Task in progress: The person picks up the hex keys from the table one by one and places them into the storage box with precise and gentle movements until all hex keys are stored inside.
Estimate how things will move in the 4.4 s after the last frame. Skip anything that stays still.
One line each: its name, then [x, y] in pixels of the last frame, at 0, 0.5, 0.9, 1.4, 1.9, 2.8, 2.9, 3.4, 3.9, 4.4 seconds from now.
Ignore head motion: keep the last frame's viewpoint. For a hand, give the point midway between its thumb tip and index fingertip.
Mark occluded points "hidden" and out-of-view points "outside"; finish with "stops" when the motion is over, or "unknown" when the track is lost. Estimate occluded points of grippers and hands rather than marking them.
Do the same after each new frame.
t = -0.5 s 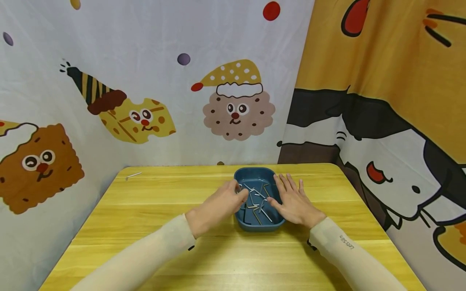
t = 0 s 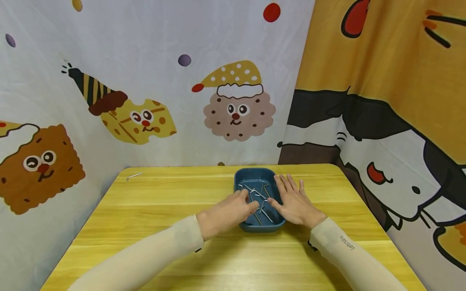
left hand: [255, 214] [257, 216] [255, 213] [243, 204] [223, 194] [171, 187] [166, 186] [142, 182] [139, 186] [144, 190]

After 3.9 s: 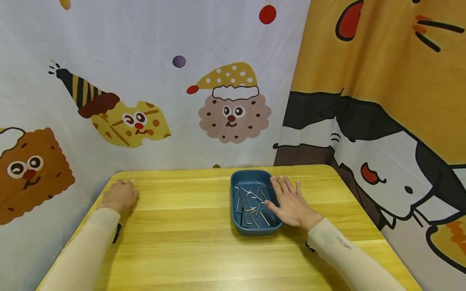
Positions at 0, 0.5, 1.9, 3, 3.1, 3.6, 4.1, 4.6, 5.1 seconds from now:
left hand: [132, 190] [137, 194] [147, 193] [197, 188] [202, 188] [221, 187] [234, 185] [243, 181] [252, 179]

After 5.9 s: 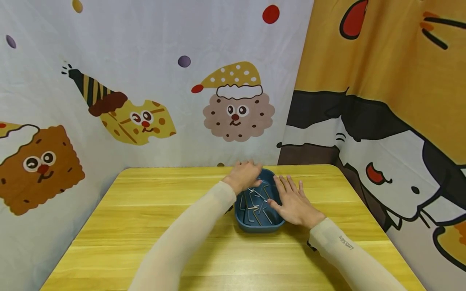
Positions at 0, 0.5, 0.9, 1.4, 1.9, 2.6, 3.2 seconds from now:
left hand: [262, 177] [263, 174] [260, 173] [248, 173] [231, 177] [208, 189] [192, 197]

